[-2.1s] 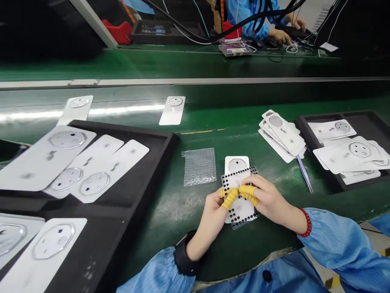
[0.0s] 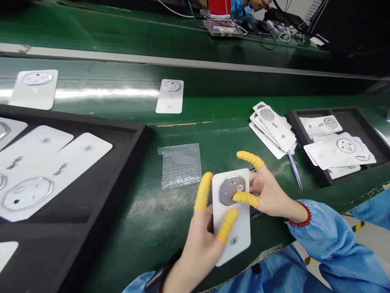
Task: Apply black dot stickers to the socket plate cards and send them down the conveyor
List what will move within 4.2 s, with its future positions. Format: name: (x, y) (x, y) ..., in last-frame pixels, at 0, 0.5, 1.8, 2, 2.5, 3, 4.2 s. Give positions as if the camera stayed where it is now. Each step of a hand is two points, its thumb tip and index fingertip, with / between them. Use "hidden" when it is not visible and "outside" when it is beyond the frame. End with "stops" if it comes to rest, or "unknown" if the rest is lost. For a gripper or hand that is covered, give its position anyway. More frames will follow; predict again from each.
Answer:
clear sheet of black dot stickers: (248, 203) (245, 205) (230, 204) (229, 204) (245, 176) stops
white socket plate card: (232, 216) (221, 203) (238, 212) (237, 212) (203, 192) (238, 208) (240, 225)
left hand: (230, 212)/(221, 190) (227, 199)/(229, 191) (236, 203)/(227, 221) (232, 198)/(226, 216) (194, 201)/(188, 184) (228, 221)/(232, 207) (225, 208)/(216, 183)
right hand: (240, 193)/(243, 151) (245, 185)/(243, 182) (245, 197)/(236, 203) (242, 194)/(232, 201) (260, 183)/(256, 183) (230, 200)/(227, 202) (231, 201)/(228, 195)

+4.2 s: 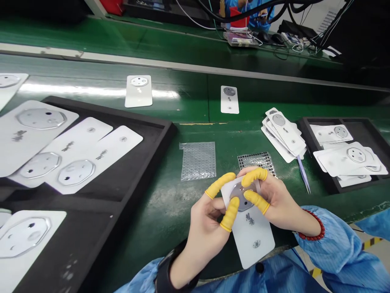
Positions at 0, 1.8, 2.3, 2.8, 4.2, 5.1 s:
clear sheet of black dot stickers: (257, 166) (253, 177) (248, 185) (238, 192) (258, 191) (255, 187)
white socket plate card: (248, 221) (347, 159) (347, 159) hidden hidden hidden
white socket plate card: (230, 99) hidden (234, 198) (238, 209) (239, 208) (214, 188)
right hand: (246, 194)/(244, 188) (263, 169)/(260, 169) (254, 187)/(253, 171) (251, 191)/(241, 199) (244, 194)/(245, 195) (262, 179)/(261, 176)

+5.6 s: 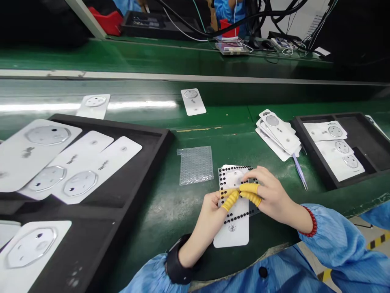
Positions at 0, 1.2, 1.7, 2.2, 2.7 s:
clear sheet of black dot stickers: (238, 194) (249, 187) stops
white socket plate card: (232, 207) (210, 189) (238, 198) (243, 206) (246, 211)
left hand: (244, 198)/(241, 200) (216, 188)/(193, 167) (227, 221)/(238, 219) (237, 222)/(246, 216) (246, 226)/(236, 190)
right hand: (249, 187)/(242, 189) (260, 185)/(258, 187) (241, 188)/(241, 188) (243, 190)/(249, 174) (243, 192)/(246, 177)

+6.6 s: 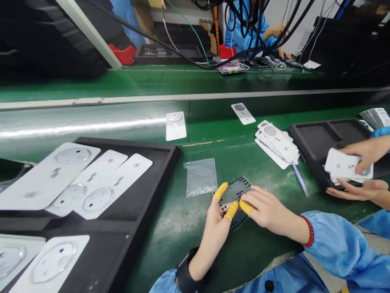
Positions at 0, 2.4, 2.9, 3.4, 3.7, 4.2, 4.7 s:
white socket plate card: (243, 113) (241, 102) (266, 190) (259, 190) (262, 192) (268, 204) (266, 204)
left hand: (238, 204)/(226, 187) (247, 97)/(245, 98) (262, 198)/(257, 186) (248, 214)/(259, 203) (252, 216)/(263, 202) (260, 220)/(261, 201) (258, 229)/(253, 204)
right hand: (246, 209)/(244, 215) (269, 180)/(266, 179) (265, 180)/(264, 179) (262, 192)/(263, 189) (265, 190)/(268, 182) (268, 201)/(263, 179) (269, 203)/(265, 176)

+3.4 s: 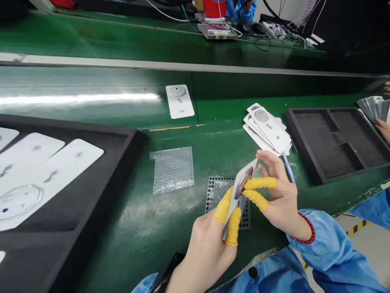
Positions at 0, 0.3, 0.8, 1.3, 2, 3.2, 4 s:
clear sheet of black dot stickers: (227, 202) (227, 202) (227, 202) (227, 202) (227, 202) (219, 214) (224, 206)
white socket plate card: (239, 195) (242, 200) (250, 215) (247, 213) hidden (217, 238) (212, 228)
left hand: (225, 219)/(241, 207) (230, 222)/(244, 206) (240, 224)/(244, 202) (238, 233)/(234, 203) unknown
right hand: (245, 191)/(245, 190) (248, 190)/(252, 182) (251, 206)/(248, 177) (252, 209)/(250, 174) (238, 188)/(236, 172) (229, 206)/(234, 214) (242, 197)/(236, 203)

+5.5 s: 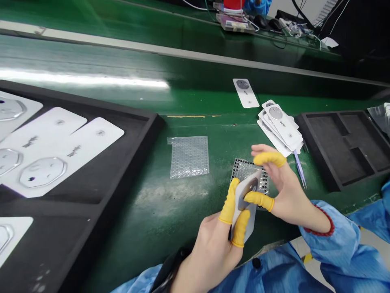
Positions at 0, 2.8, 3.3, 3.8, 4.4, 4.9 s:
clear sheet of black dot stickers: (249, 177) (249, 177) (249, 177) (249, 177) (241, 193) (234, 194)
white socket plate card: (246, 205) (347, 166) stops
white socket plate card: (246, 93) (264, 93) (260, 78) (253, 113) (236, 209) (236, 214)
left hand: (236, 222)/(247, 203) (218, 183)/(215, 168) (213, 179)/(208, 164) unknown
right hand: (246, 194)/(250, 166) (271, 95)/(274, 92) (262, 61)/(264, 59) (247, 188)/(246, 170) (253, 192)/(247, 187) (250, 203)/(248, 212)

